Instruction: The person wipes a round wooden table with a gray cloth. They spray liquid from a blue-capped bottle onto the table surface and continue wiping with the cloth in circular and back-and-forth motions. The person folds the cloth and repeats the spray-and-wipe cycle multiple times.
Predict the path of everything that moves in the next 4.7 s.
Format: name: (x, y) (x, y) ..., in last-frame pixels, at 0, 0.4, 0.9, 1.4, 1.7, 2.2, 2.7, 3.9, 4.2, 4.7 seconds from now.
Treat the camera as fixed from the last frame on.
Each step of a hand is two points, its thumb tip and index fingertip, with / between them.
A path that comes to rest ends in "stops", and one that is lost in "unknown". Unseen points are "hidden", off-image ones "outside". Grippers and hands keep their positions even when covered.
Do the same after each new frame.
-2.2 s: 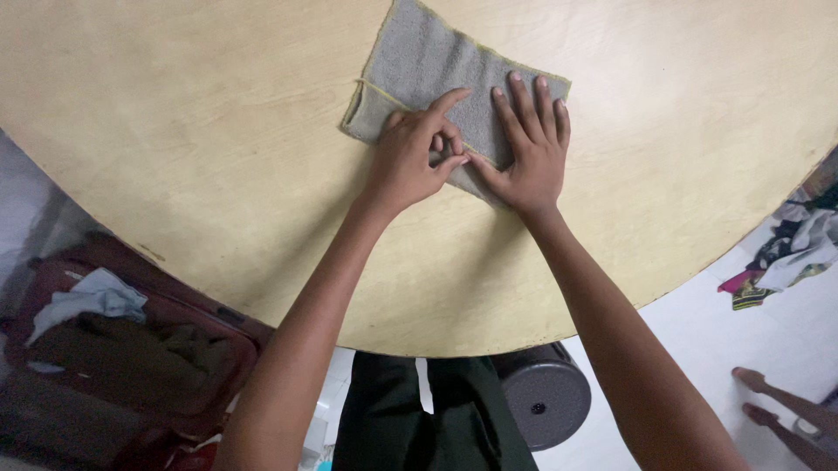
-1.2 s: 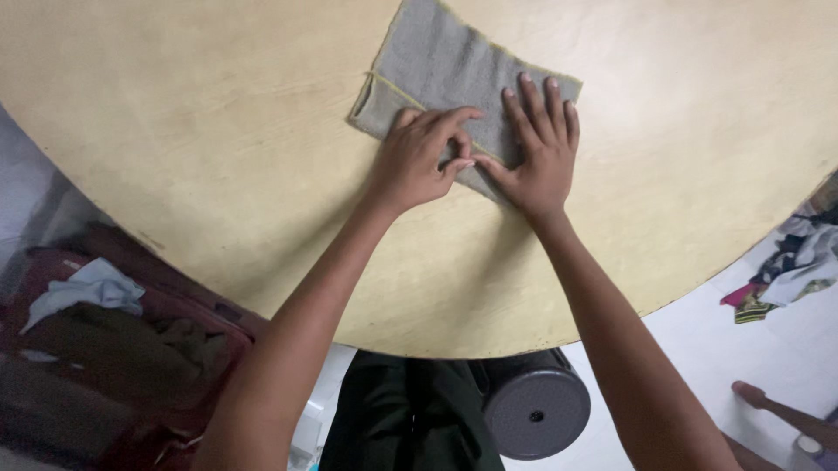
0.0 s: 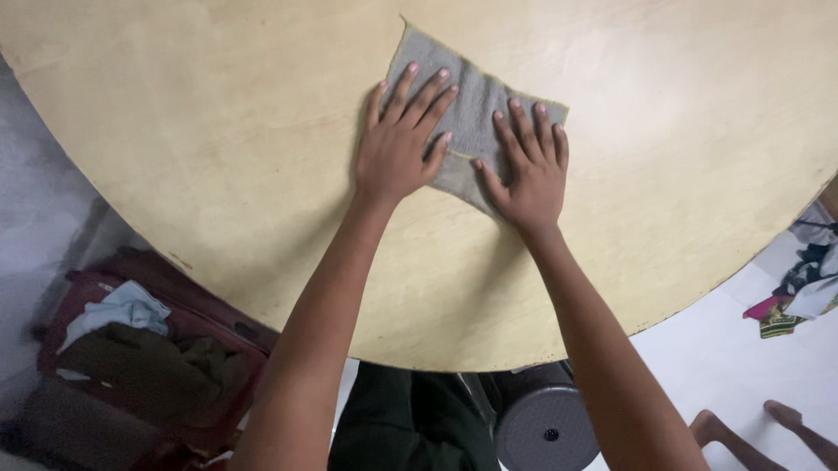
gray cloth with yellow trim: (466, 124) (468, 133) (472, 141) (458, 152) (460, 149) (438, 159) (467, 136) stops
left hand: (447, 135)/(453, 85) (447, 136)/(454, 82) (449, 142)/(459, 82) (441, 147)/(459, 90) (422, 167)/(446, 114) (421, 155)/(432, 109) outside outside outside outside
right hand: (477, 161)/(498, 113) (487, 154)/(502, 108) (498, 151)/(518, 108) (485, 163)/(513, 134) (463, 192)/(502, 168) (487, 189)/(498, 173) outside outside outside outside

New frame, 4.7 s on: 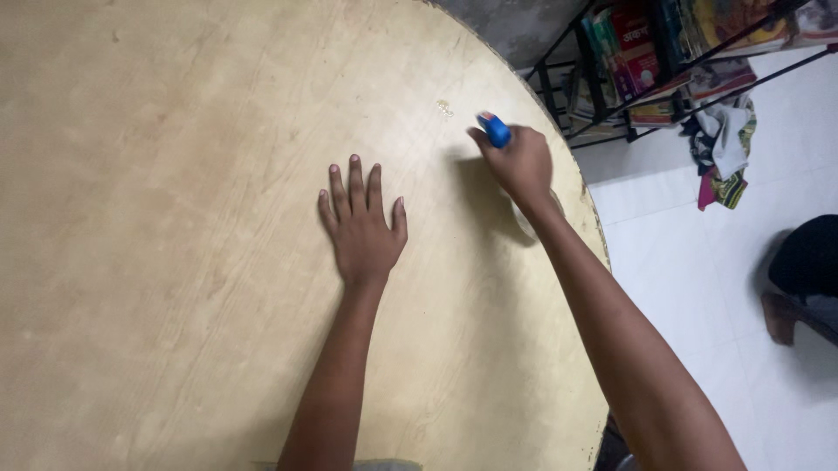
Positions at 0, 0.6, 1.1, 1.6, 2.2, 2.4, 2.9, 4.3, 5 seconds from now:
blue-capped clear spray bottle: (521, 186) (600, 286) (550, 393) (416, 335) (440, 226) (469, 203) (475, 101) (574, 208) (504, 448)
left hand: (397, 201)/(373, 166) (400, 201)/(375, 162) (404, 356)/(383, 312) (324, 332)/(296, 295) (332, 249)/(308, 211) (323, 249)/(297, 211) (325, 240)/(299, 203) (320, 249)/(294, 212) (329, 239)/(299, 200)
right hand: (471, 131)/(500, 154) (575, 217)/(586, 234) (502, 339)/(526, 354) (337, 304)/(372, 314) (365, 213)/(390, 214) (402, 179)/(423, 181) (396, 68)/(432, 77) (508, 175)/(539, 195) (454, 390)/(476, 412)

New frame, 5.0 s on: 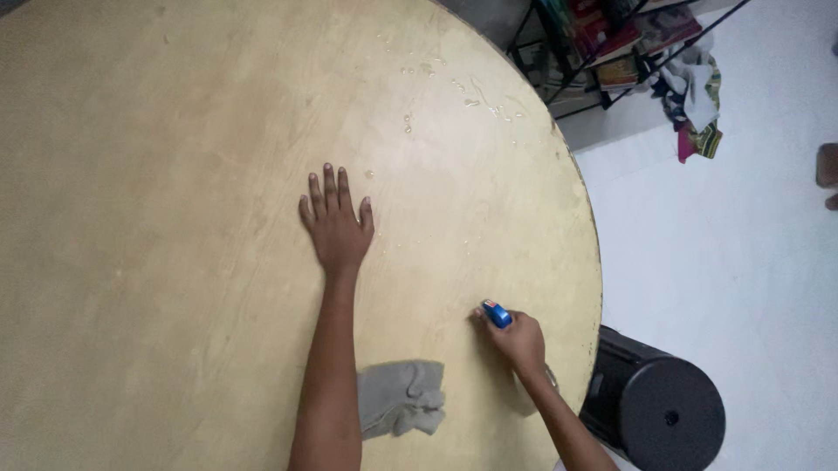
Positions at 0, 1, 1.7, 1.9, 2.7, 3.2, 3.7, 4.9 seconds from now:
gray cloth with yellow trim: (388, 399) (355, 406) (347, 429) (346, 435) (465, 442) (455, 412) (477, 420) (460, 391)
blue-capped clear spray bottle: (524, 357) (304, 418) (262, 409) (243, 411) stops
left hand: (364, 197)/(338, 167) outside outside outside outside outside/(489, 470) outside (459, 428)/(454, 390)
right hand: (477, 314)/(497, 334) (241, 457)/(261, 434) outside/(218, 408) outside/(290, 404) outside (519, 465)/(519, 431) outside/(552, 457) outside/(507, 458)

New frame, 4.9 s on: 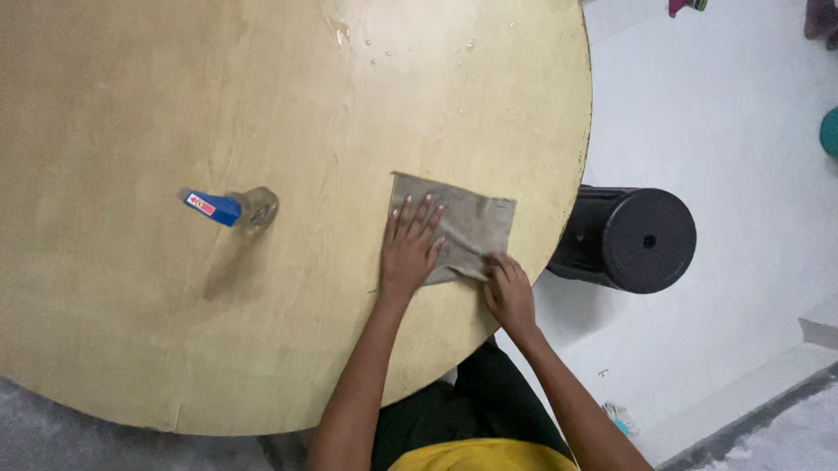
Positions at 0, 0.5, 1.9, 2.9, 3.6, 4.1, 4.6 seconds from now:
gray cloth with yellow trim: (448, 233) (446, 236) (501, 77) (514, 65) (511, 57) (501, 139) (501, 119)
left hand: (443, 240)/(439, 204) (437, 235)/(434, 200) (500, 73)/(494, 40) (511, 60)/(501, 27) (505, 58)/(499, 29) (502, 135)/(483, 108) (496, 123)/(486, 96)
right hand: (484, 284)/(486, 268) (454, 238)/(460, 210) (510, 78)/(511, 51) (520, 70)/(519, 43) (512, 56)/(511, 30) (507, 136)/(502, 110) (501, 116)/(502, 88)

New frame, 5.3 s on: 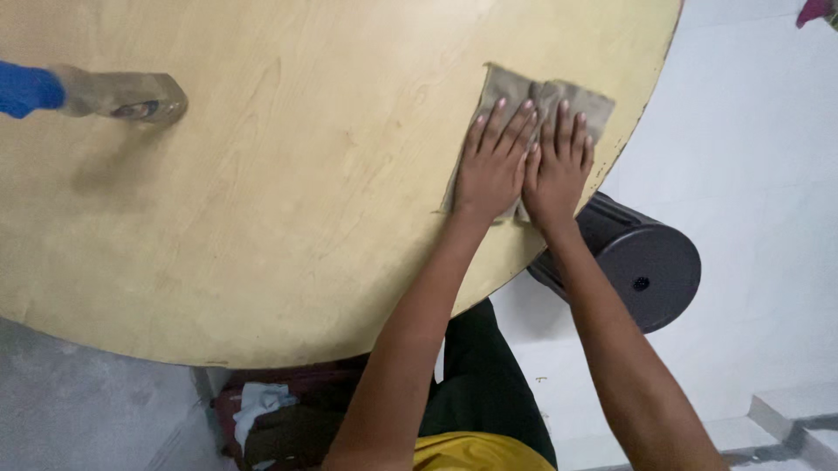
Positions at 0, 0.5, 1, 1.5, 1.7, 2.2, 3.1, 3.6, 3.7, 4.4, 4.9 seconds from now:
gray cloth with yellow trim: (530, 147) (447, 199) (514, 114) (427, 196) (470, 158) (375, 203) (362, 242) (428, 161) (403, 140) (467, 78) outside
left hand: (527, 153)/(531, 110) (447, 208)/(431, 170) (508, 131)/(500, 87) (442, 204)/(409, 184) (480, 174)/(449, 146) (379, 217)/(348, 196) (367, 249)/(332, 238) (430, 173)/(398, 149) (405, 157)/(373, 132) (485, 85)/(437, 75) outside
right hand: (535, 146)/(548, 111) (454, 198)/(453, 160) (516, 115)/(517, 75) (440, 200)/(417, 170) (478, 157)/(462, 124) (378, 208)/(352, 176) (368, 239)/(339, 217) (430, 154)/(407, 127) (405, 137)/(383, 107) (481, 67)/(446, 44) outside

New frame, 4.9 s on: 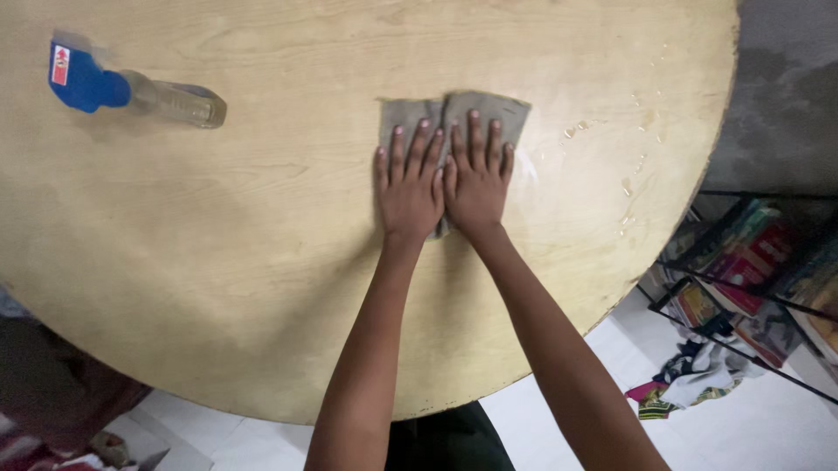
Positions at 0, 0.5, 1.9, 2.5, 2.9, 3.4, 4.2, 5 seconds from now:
gray cloth with yellow trim: (448, 161) (497, 243) (583, 211) (665, 234) (586, 237) (660, 224) (584, 231) (586, 235)
left hand: (440, 171)/(437, 131) (495, 255)/(494, 216) (580, 224)/(567, 192) (663, 245)/(660, 208) (589, 252)/(571, 219) (659, 238)/(659, 199) (579, 241)/(562, 210) (583, 245)/(573, 206)
right hand: (452, 161)/(458, 123) (503, 247)/(512, 212) (583, 215)/(585, 179) (672, 235)/(674, 199) (588, 245)/(589, 206) (665, 231)/(669, 192) (592, 236)/(588, 202) (596, 242)/(595, 210)

